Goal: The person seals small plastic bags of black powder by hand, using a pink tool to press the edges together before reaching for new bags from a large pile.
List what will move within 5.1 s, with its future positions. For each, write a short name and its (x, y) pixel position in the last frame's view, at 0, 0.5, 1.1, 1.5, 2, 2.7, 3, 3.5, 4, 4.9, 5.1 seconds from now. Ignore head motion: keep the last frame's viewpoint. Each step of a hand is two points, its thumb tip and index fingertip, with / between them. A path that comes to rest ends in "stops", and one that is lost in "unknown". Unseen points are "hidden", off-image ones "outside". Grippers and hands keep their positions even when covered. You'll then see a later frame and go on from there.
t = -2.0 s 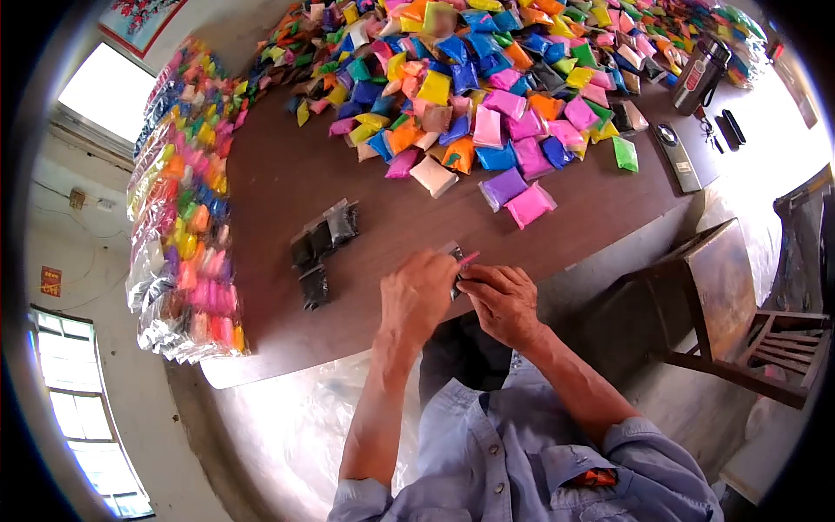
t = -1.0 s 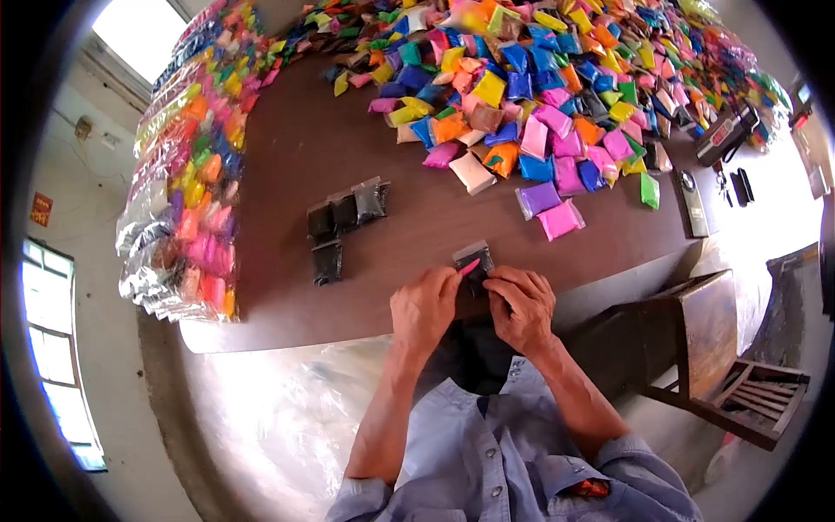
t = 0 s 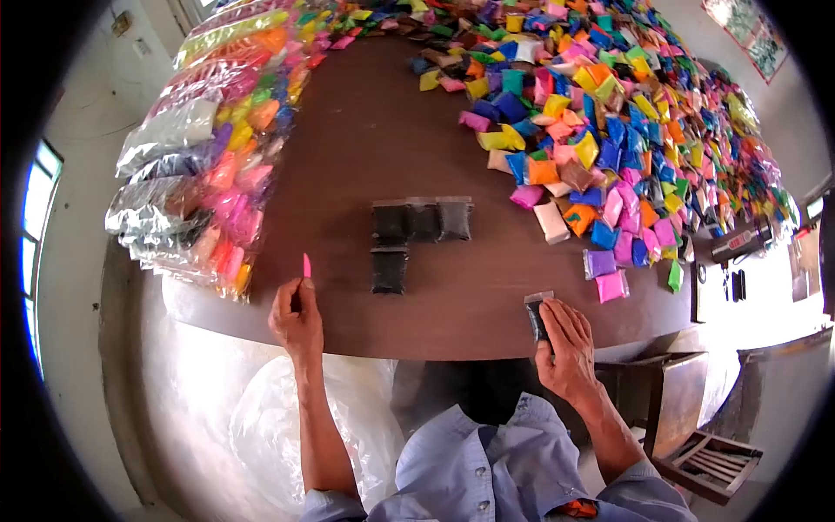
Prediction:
pink plastic tool: (307, 269) (307, 268) (308, 268) (307, 269) (307, 270) (308, 274) (306, 274) (304, 274) (329, 276) (327, 297) (327, 297)
small bag of black powder: (539, 316) (433, 275) (418, 272) (420, 271) (427, 271) stops
small bag of black powder: hidden hidden hidden hidden hidden (452, 64) (449, 72) (498, 55) (558, 299) (561, 308) (568, 305)
left hand: (303, 281)/(301, 282) (304, 281)/(302, 283) (303, 281)/(300, 282) (303, 283)/(301, 284) (304, 284)/(301, 285) (308, 283)/(303, 279) (312, 278)/(305, 276) (303, 288)/(302, 286) (337, 277)/(330, 282) (551, 327)/(540, 312) (548, 327)/(536, 310)
right hand: (542, 344)/(544, 306) (440, 301)/(440, 275) (433, 295)/(431, 266) (435, 296)/(436, 264) (464, 271)/(465, 250) (464, 80)/(457, 64) (461, 82)/(451, 64) (501, 66)/(497, 68) (562, 301)/(550, 286) (572, 309)/(559, 299) (579, 305)/(567, 290)

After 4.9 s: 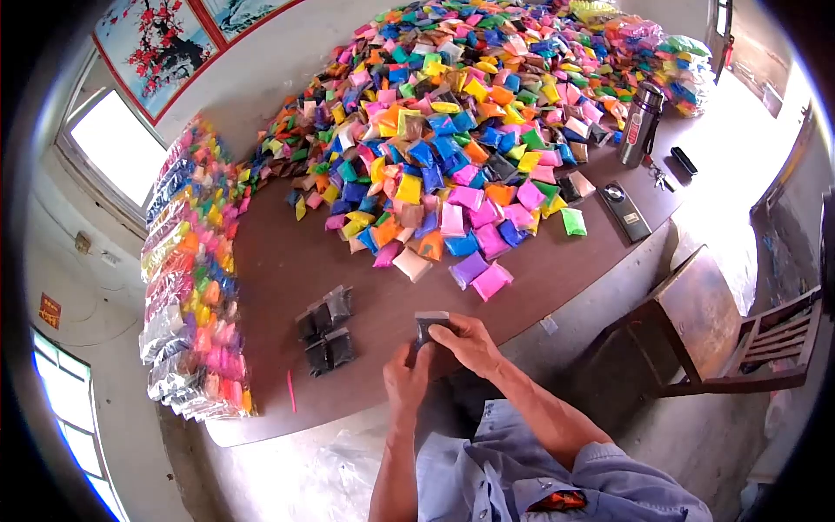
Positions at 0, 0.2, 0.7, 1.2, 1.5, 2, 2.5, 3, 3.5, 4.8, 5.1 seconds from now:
pink plastic tool: (291, 391) (291, 391) (291, 391) (291, 391) (291, 391) (291, 391) (291, 391) (291, 391) (286, 389) (446, 332) (441, 327)
small bag of black powder: (431, 329) (435, 323) (434, 327) (512, 308) (580, 301) (545, 317) (457, 342) stops
small blue scrap: hidden hidden hidden hidden hidden (529, 319) (449, 335) (449, 333) (445, 332) (443, 331) (433, 322)
left hand: (430, 347)/(421, 339) (425, 348)/(416, 339) (412, 347)/(410, 344) (478, 353)/(473, 341) (533, 355)/(532, 329) (502, 361)/(498, 352) (402, 388)/(401, 382) (287, 392)/(277, 391) (286, 398)/(285, 396) (437, 347)/(435, 348) (434, 342)/(433, 345)
right hand: (433, 327)/(424, 323) (438, 320)/(427, 313) (436, 323)/(426, 315) (524, 297)/(515, 293) (596, 296)/(588, 291) (558, 322)/(560, 307) (471, 356)/(465, 346) (465, 362)/(461, 349) (464, 349)/(461, 335) (465, 351)/(462, 342) (466, 350)/(462, 342)

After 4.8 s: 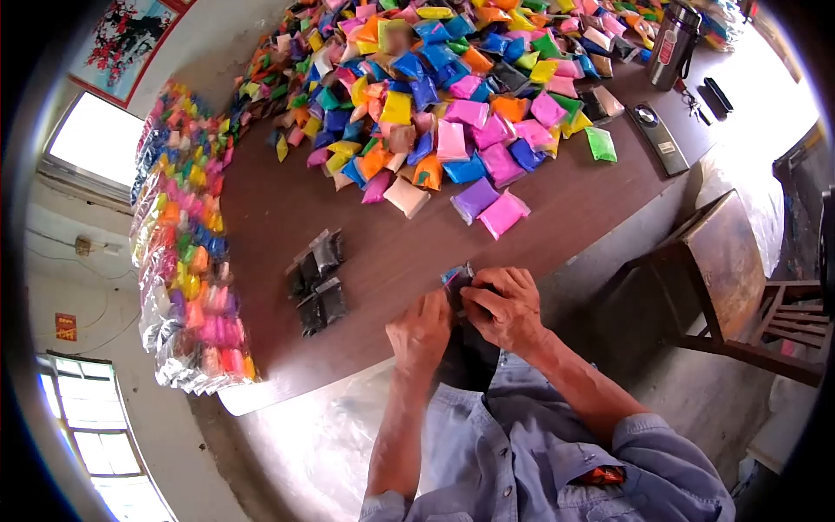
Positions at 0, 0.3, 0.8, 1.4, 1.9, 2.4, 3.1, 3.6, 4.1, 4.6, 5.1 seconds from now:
pink plastic tool: (450, 279) (444, 274) (453, 274) (457, 273) (440, 271) (433, 275) (455, 288) (451, 284) (443, 275) (433, 276) (409, 281)
small blue scrap: (447, 277) (435, 267) (437, 246) stops
left hand: (440, 297)/(438, 299) (436, 293)/(434, 297) (444, 289)/(441, 294) (449, 284)/(445, 291) (434, 286)/(431, 292) (429, 290)/(424, 296) (444, 303)/(440, 310) (442, 302)/(439, 310) (436, 299)/(436, 305) (429, 292)/(426, 301) (405, 295)/(403, 299)
right hand: (473, 303)/(469, 294) (474, 302)/(469, 294) (474, 300)/(469, 294) (471, 299)/(468, 292) (471, 300)/(468, 293) (470, 301)/(465, 293) (474, 298)/(467, 293) (473, 299)/(467, 294) (473, 299)/(466, 293) (471, 299)/(465, 291) (486, 303)/(487, 289)

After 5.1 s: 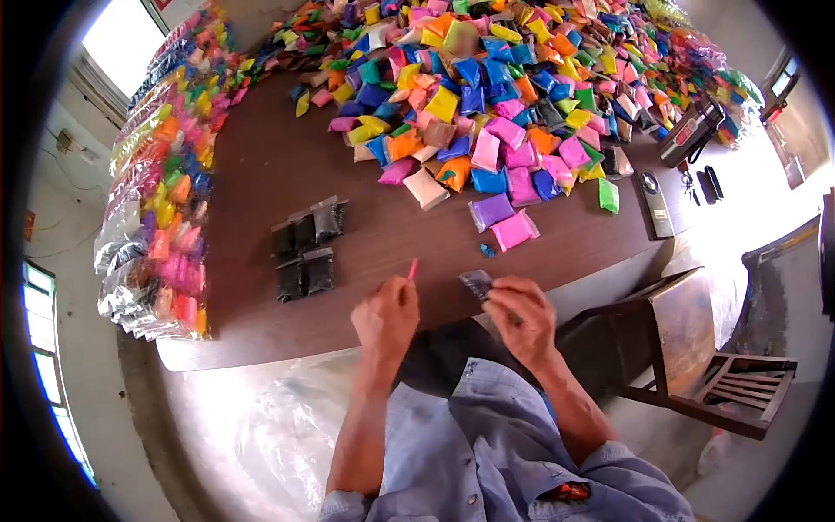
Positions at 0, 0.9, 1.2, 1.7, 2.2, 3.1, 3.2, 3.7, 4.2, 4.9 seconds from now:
pink plastic tool: (412, 270) (455, 247) (473, 270) (505, 310) (485, 291) (462, 284) (444, 276) (456, 288) stops
small bag of black powder: (478, 286) (582, 274) (558, 275) (486, 305) (478, 301) (476, 300) (478, 298) (476, 300) (477, 300) (483, 302)
left hand: (406, 283)/(402, 287) (447, 259)/(443, 265) (500, 312)/(493, 316) (491, 325)/(489, 326) (469, 305)/(463, 316) (451, 296)/(444, 302) (441, 291)/(436, 297) (450, 301)/(444, 307) stops
right hand: (487, 307)/(494, 294) (605, 278)/(600, 279) (580, 280)/(574, 277) (508, 313)/(506, 312) (493, 308)/(490, 313) (492, 308)/(493, 317) (495, 307)/(495, 315) (493, 311)/(493, 317) (493, 310)/(494, 318) (500, 318)/(508, 318)

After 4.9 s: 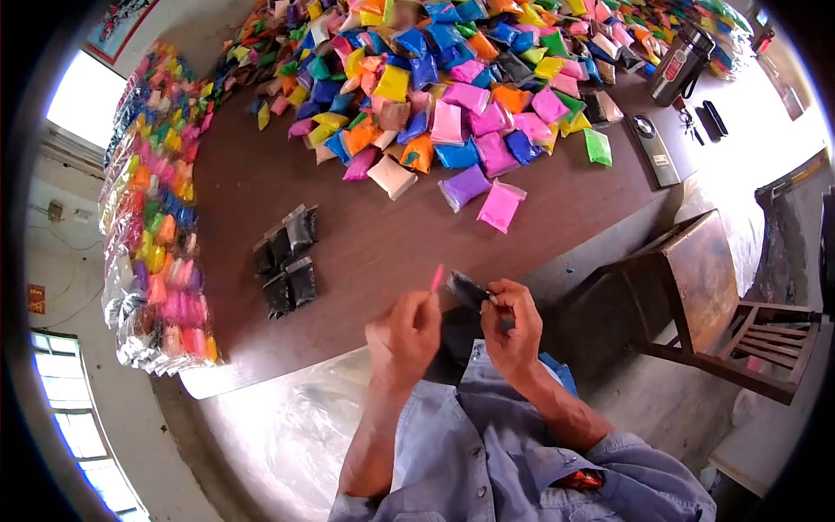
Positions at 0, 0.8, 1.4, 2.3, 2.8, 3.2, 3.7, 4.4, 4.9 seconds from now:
pink plastic tool: (437, 279) (441, 284) (428, 280) (433, 276) (445, 275) (465, 289) (473, 283) (466, 269) (471, 272)
small bag of black powder: (467, 290) (459, 291) (458, 291) (479, 292) (475, 292) (482, 299) stops
left hand: (431, 298)/(426, 303) (437, 296)/(430, 310) (425, 297)/(422, 308) (427, 290)/(422, 293) (434, 286)/(429, 289) (454, 301)/(446, 300) (460, 293)/(455, 291) stops
right hand: (489, 303)/(496, 303) (478, 304)/(483, 308) (480, 303)/(485, 306) (497, 295)/(502, 299) (497, 295)/(500, 303) (488, 294)/(488, 296) (492, 290)/(483, 295) (496, 289)/(487, 295) (498, 287)/(487, 294)

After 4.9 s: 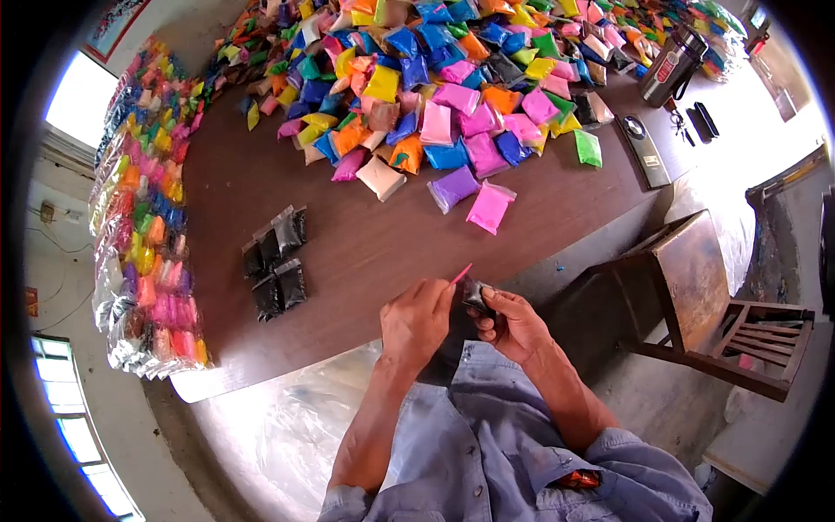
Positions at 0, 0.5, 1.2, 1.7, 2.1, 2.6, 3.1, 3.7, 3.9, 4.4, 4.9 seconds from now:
pink plastic tool: (461, 274) (462, 275) (469, 291) (393, 250) (404, 243) (517, 287) (267, 318) (242, 333) (247, 349) (247, 349) hidden
small bag of black powder: (475, 298) (477, 297) (479, 298) (539, 286) (573, 282) (555, 298) (507, 302) (416, 257) (409, 265) (402, 281) (398, 269)
left hand: (448, 290)/(444, 289) (452, 290)/(446, 293) (458, 304)/(451, 310) (389, 269)/(386, 275) (396, 264)/(394, 267) (512, 305)/(509, 306) (270, 335)/(268, 335) (255, 342)/(246, 342) (349, 316)/(327, 303) (399, 282)/(389, 262) (398, 271)/(393, 259)
right hand: (488, 288)/(477, 295) (489, 288)/(477, 295) (490, 288)/(478, 296) (545, 287)/(544, 282) (594, 275)/(582, 272) (575, 294)/(572, 279) (528, 292)/(512, 277) (421, 259)/(420, 246) (412, 271)/(407, 248) (419, 268)/(409, 243) (416, 272)/(408, 252)

